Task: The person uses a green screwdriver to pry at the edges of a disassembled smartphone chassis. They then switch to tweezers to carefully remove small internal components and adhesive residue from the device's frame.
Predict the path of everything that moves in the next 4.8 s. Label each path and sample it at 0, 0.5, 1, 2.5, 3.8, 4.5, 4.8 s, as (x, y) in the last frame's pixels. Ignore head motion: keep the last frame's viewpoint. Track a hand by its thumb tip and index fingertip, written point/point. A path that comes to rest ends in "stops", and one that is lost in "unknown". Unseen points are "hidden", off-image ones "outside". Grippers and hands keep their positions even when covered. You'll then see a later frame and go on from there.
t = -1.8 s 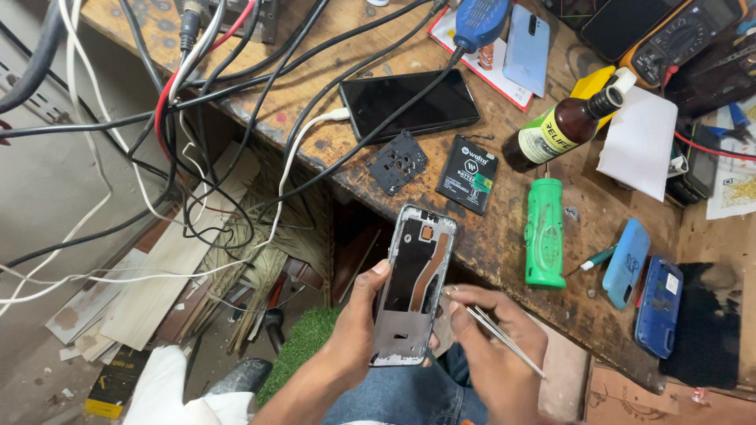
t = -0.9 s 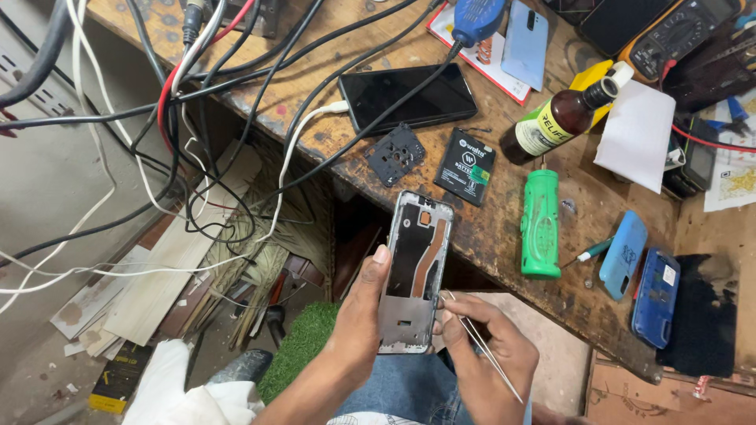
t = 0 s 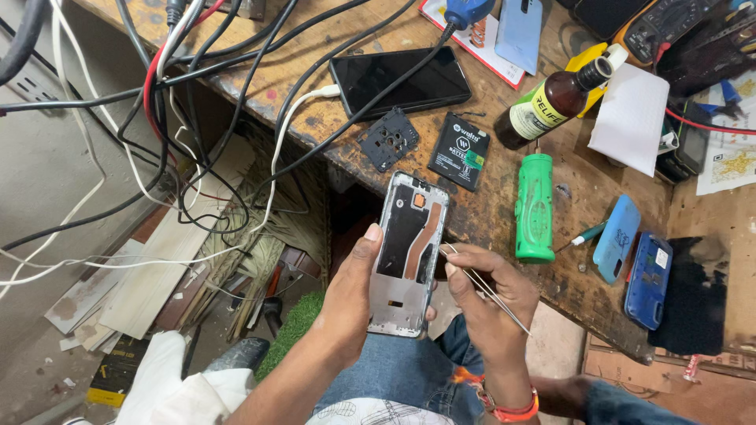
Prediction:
disassembled smartphone chassis: (406, 255) (403, 258) (407, 258) (391, 241) stops
metal tweezers: (491, 295) (490, 297) (499, 283) (499, 208) (509, 219) (493, 198) (497, 219)
left hand: (368, 234)/(415, 247) (368, 231)/(416, 249) (375, 227)/(424, 252) (350, 216)/(407, 244) (358, 228)/(411, 251) stops
right hand: (452, 277)/(453, 263) (453, 282)/(454, 267) (460, 262)/(458, 249) (461, 193)/(467, 181) (471, 197)/(474, 189) (452, 181)/(461, 173) (456, 194)/(462, 189)

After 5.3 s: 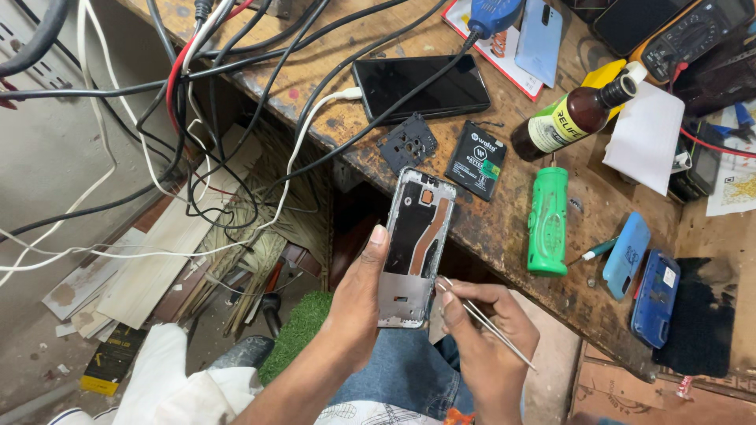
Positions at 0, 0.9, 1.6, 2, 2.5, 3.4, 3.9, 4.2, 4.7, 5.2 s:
metal tweezers: (495, 332) (485, 365) (479, 360) (489, 346) (486, 349) (493, 309) (489, 376) (482, 383) (481, 349) (481, 323)
left hand: (373, 233)/(417, 241) (375, 235)/(416, 243) (379, 234)/(411, 244) (380, 238)/(411, 240) (377, 238)/(408, 247) (382, 242)/(413, 245) (385, 240)/(415, 253) stops
right hand: (447, 299)/(455, 290) (438, 336)/(445, 328) (436, 331)/(445, 320) (448, 317)/(455, 307) (444, 322)/(453, 311) (456, 284)/(465, 275) (449, 350)/(462, 336) (444, 354)/(453, 346) (449, 327)/(458, 316) (448, 298)/(457, 290)

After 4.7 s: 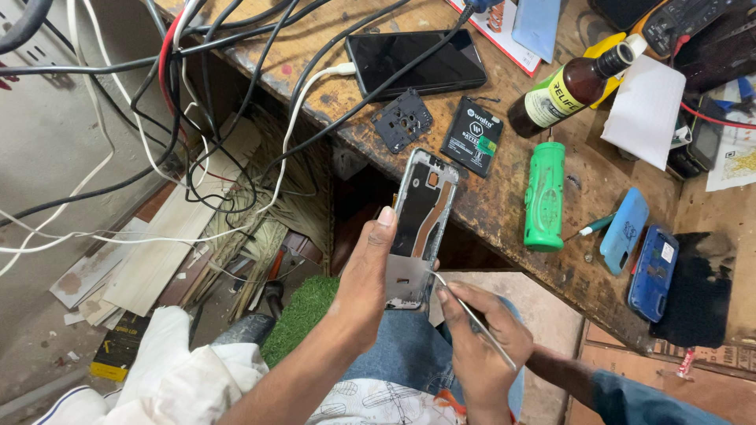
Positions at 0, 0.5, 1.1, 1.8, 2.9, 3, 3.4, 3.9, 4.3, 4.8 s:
metal tweezers: (478, 325) (478, 299) (473, 312) (488, 296) (479, 262) (467, 266) (490, 231) (460, 322) (462, 300) (474, 307)
right hand: (446, 304)/(456, 294) (446, 275)/(454, 267) (445, 274)/(455, 268) (453, 274)/(466, 260) (456, 244)/(474, 225) (454, 258)/(472, 234) (475, 215)/(485, 203) (447, 304)/(457, 288) (443, 292)/(456, 274) (457, 292)/(463, 281)

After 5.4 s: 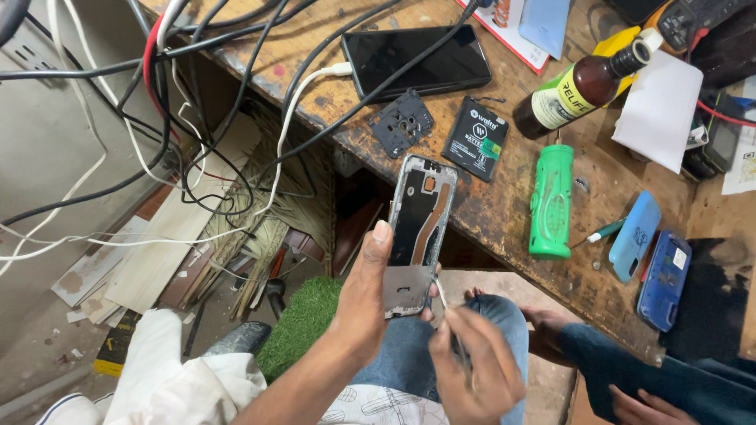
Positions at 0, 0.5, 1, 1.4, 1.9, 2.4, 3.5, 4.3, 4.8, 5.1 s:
disassembled smartphone chassis: (417, 236) (413, 240) (399, 295) (407, 283) (413, 271) (406, 266) (413, 265) stops
metal tweezers: (458, 336) (458, 372) (555, 346) (537, 263) (525, 204) (518, 186) (523, 187) (532, 184) (552, 224) (533, 201)
left hand: (376, 230)/(414, 240) (372, 233)/(421, 237) (461, 351)/(394, 206) (474, 298)/(398, 228) (469, 285)/(406, 219) (464, 277)/(402, 213) (473, 280)/(446, 223) stops
right hand: (438, 320)/(451, 308) (441, 363)/(450, 348) (557, 350)/(557, 321) (513, 241)/(541, 228) (483, 188)/(510, 169) (478, 186)/(497, 173) (476, 184)/(504, 175) (483, 186)/(508, 175) (503, 222)/(526, 211) (490, 206)/(516, 193)

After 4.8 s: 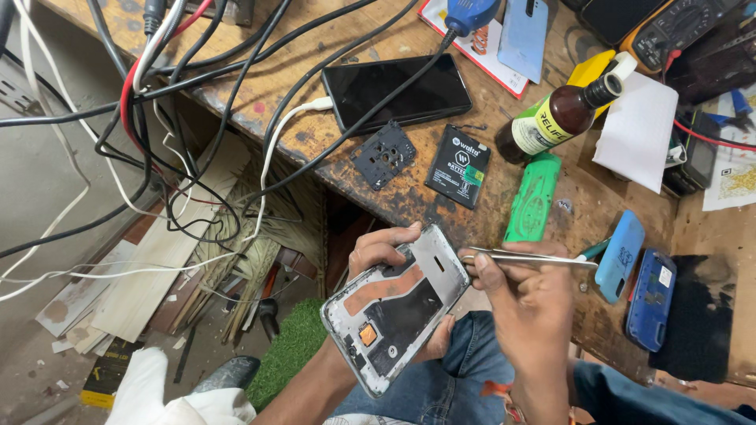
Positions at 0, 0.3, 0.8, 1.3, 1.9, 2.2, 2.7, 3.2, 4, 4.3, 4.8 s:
metal tweezers: (532, 259) (512, 238) (505, 217) (506, 219) (508, 236) (498, 208) (515, 219) (520, 237) (541, 258) (522, 222) (520, 223)
left hand: (455, 325)/(423, 272) (450, 324)/(425, 274) (449, 322)/(433, 276) (457, 323)/(430, 266) (458, 320)/(436, 275) (463, 328)/(440, 275) (465, 319)/(424, 249) (470, 321)/(432, 266) (468, 324)/(437, 270) (464, 325)/(447, 274) (467, 326)/(443, 274)
right hand: (484, 256)/(507, 245) (470, 243)/(495, 229) (459, 218)/(483, 207) (461, 220)/(485, 205) (462, 230)/(488, 218) (453, 211)/(476, 197) (471, 219)/(495, 206) (472, 227)/(500, 220) (492, 249)/(518, 242) (479, 218)/(503, 209) (475, 220)/(499, 211)

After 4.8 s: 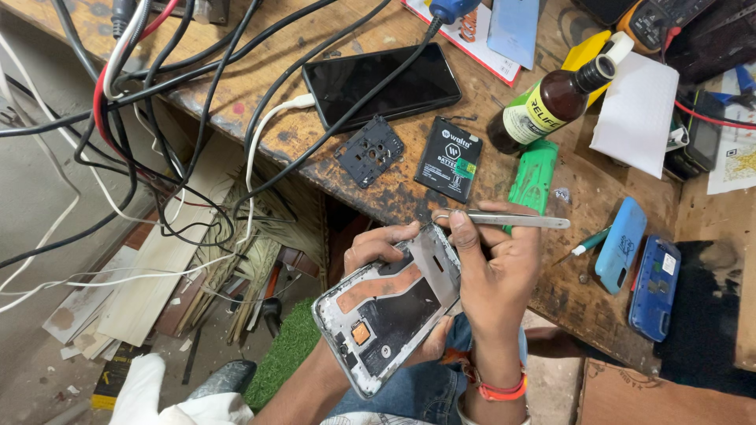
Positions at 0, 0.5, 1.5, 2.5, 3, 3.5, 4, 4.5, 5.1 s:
disassembled smartphone chassis: (389, 311) (389, 311) (394, 315) (410, 303) (397, 311) (392, 310) (393, 310) (400, 312) (394, 309)
metal tweezers: (506, 218) (529, 262) (526, 264) (564, 275) (540, 269) (513, 241) (507, 239) (501, 256) (505, 241)
left hand: (452, 328)/(424, 275) (455, 326)/(414, 277) (460, 331)/(429, 275) (373, 264)/(382, 208) (363, 265)/(424, 276) (364, 245)/(429, 264) (369, 246)/(422, 264) (375, 258)/(424, 263) (370, 248)/(423, 269)
right hand: (459, 217)/(485, 207) (480, 257)/(508, 249) (480, 260)/(509, 248) (516, 255)/(547, 247) (487, 253)/(519, 243) (468, 235)/(493, 222) (461, 233)/(487, 221) (459, 245)/(485, 238) (461, 232)/(486, 222)

